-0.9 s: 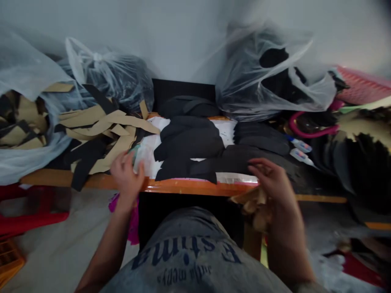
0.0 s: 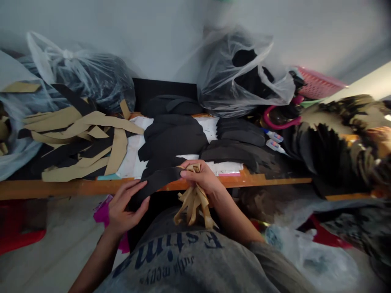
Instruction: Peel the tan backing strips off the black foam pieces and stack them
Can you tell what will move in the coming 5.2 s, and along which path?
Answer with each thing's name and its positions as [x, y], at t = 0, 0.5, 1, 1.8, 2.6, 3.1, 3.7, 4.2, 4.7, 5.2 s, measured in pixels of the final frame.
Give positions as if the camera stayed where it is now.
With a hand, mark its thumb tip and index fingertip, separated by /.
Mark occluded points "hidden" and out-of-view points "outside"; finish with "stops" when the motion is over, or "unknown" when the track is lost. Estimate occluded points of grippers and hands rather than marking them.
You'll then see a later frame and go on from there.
bunch of tan backing strips: [194, 202] [195, 207] [196, 209] [206, 202] [204, 194] [204, 195] [209, 196] [214, 196] [216, 200] [191, 207]
curved black foam strip: [156, 180] [170, 192] [173, 197] [177, 188] [172, 167] [172, 167] [172, 167] [175, 169] [225, 148] [225, 148]
tan-backed black foam strip: [118, 150] [118, 150] [118, 150] [118, 150] [118, 150] [118, 150] [118, 150] [118, 150] [131, 158] [152, 171]
left hand: [146, 195]/[145, 181] [169, 185]/[180, 178] [172, 192]/[179, 187] [177, 184]/[184, 173] [149, 170]/[149, 168] [150, 172]/[149, 170] [151, 175]/[141, 168] [137, 175]/[133, 172] [134, 170]/[127, 162] [167, 186]/[174, 178]
right hand: [179, 172]/[178, 171] [177, 187]/[179, 187] [180, 191]/[190, 188] [183, 184]/[184, 184] [194, 168]/[197, 171] [194, 169]/[197, 172] [193, 170]/[202, 170] [202, 171]/[203, 169] [207, 171]/[208, 173] [174, 180]/[173, 182]

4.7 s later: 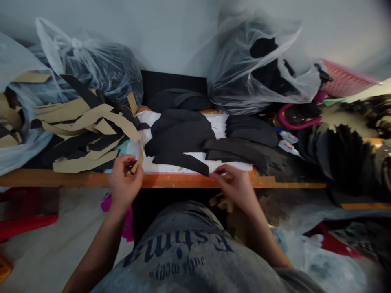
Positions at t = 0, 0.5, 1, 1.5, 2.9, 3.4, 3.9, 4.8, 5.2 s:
bunch of tan backing strips: [224, 202] [198, 207] [198, 207] [199, 209] [215, 202] [213, 196] [212, 197] [244, 187] [242, 197]
tan-backed black foam strip: [138, 153] [159, 168] [174, 186] [178, 191] [178, 160] [180, 159] [180, 160] [180, 168] [188, 169]
left hand: [140, 165]/[134, 157] [174, 184]/[181, 177] [173, 191]/[190, 187] [175, 191]/[187, 186] [157, 158]/[150, 158] [159, 158]/[156, 157] [161, 157]/[158, 156] [159, 171]/[152, 175] [179, 181]/[182, 165]
right hand: [215, 171]/[216, 173] [181, 178]/[180, 180] [184, 183]/[189, 186] [188, 182]/[189, 183] [200, 170]/[202, 175] [200, 164]/[204, 171] [200, 165]/[203, 166] [201, 168]/[211, 166] [204, 179]/[203, 167]

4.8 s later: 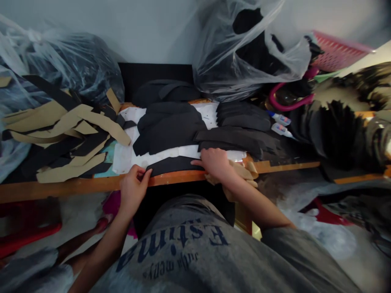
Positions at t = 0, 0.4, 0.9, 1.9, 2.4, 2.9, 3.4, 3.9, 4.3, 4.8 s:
bunch of tan backing strips: [238, 175] [237, 185] [215, 193] [219, 193] [249, 183] [241, 184] [234, 184] [244, 176] [231, 183] [211, 190]
tan-backed black foam strip: [173, 164] [180, 164] [177, 164] [184, 165] [232, 141] [240, 140] [248, 139] [265, 142] stops
stack of black foam pieces: [236, 142] [236, 142] [236, 142] [236, 142] [236, 142] [236, 142] [236, 142] [246, 138] [242, 136] [242, 136]
left hand: [151, 170]/[145, 174] [173, 177]/[174, 160] [172, 180]/[168, 160] [149, 167]/[153, 182] [133, 163]/[142, 177] [56, 180]/[54, 175] [181, 149]/[181, 131] [173, 163]/[178, 147] [124, 150]/[131, 143] [124, 142]/[132, 138]
right hand: [195, 161]/[205, 158] [197, 172]/[196, 160] [198, 168]/[198, 164] [210, 166]/[212, 161] [242, 158]/[243, 150] unknown

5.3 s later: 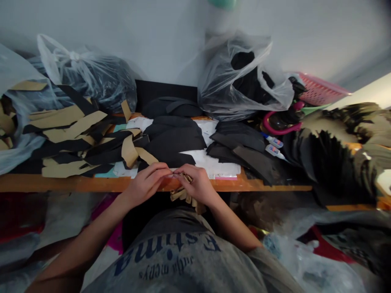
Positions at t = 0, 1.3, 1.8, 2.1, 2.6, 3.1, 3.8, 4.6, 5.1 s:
bunch of tan backing strips: [186, 196] [189, 209] [241, 192] [199, 216] [201, 205] [198, 199] [197, 190] stops
tan-backed black foam strip: [142, 154] [178, 188] [157, 183] [159, 183] [161, 181] [166, 162] [168, 160] [167, 159] [165, 160]
left hand: [163, 178]/[171, 173] [171, 183]/[182, 177] [140, 177]/[139, 173] [137, 172]/[135, 169] [141, 171]/[139, 169] [142, 166]/[141, 163] [145, 166]/[144, 162] [145, 166]/[143, 162] [143, 169]/[141, 168]
right hand: [176, 174]/[171, 175] [192, 164]/[187, 171] [240, 163]/[243, 160] [174, 212]/[180, 199] [154, 223]/[165, 195] [191, 174]/[192, 166] [190, 163]/[190, 153] [189, 163]/[188, 156] [189, 163]/[187, 155]

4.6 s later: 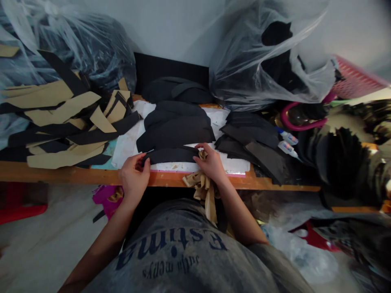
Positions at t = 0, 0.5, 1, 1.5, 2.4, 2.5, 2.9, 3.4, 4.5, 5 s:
bunch of tan backing strips: [203, 187] [203, 188] [202, 187] [200, 187] [206, 193] [206, 194] [206, 192] [206, 195] [217, 201] hidden
left hand: [147, 159]/[145, 154] [145, 163]/[142, 161] [145, 158]/[143, 155] [149, 158]/[131, 144] [169, 169]/[166, 151] [176, 164]/[184, 152] [187, 158]/[196, 152] [185, 157]/[188, 155] [185, 153]/[188, 147] [200, 160]/[194, 139]
right hand: [196, 158]/[195, 150] [195, 158]/[193, 148] [194, 157]/[193, 147] [194, 157]/[194, 147] [200, 161]/[198, 160] [199, 161]/[197, 160] [199, 161]/[198, 160] [196, 160]/[194, 162] [215, 168]/[217, 174] unknown

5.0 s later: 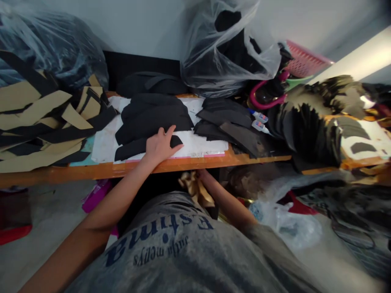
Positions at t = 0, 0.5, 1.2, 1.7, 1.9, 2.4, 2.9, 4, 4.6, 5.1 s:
tan-backed black foam strip: [147, 146] [152, 145] [151, 151] [231, 127] [226, 127] [216, 121] stops
tan-backed black foam strip: hidden hidden hidden hidden hidden [74, 136] [96, 125] [149, 120] [152, 141] [67, 140]
black foam strip: hidden hidden hidden hidden hidden hidden hidden [130, 159] [77, 149] [77, 149]
left hand: [181, 145]/[173, 127] [136, 152]/[132, 142] [137, 159]/[138, 153] [97, 154]/[97, 150] [127, 152]/[125, 148] [89, 141]/[78, 132] [102, 141]/[100, 132] [132, 154]/[140, 151] [148, 154]/[160, 150] [73, 137]/[70, 129]

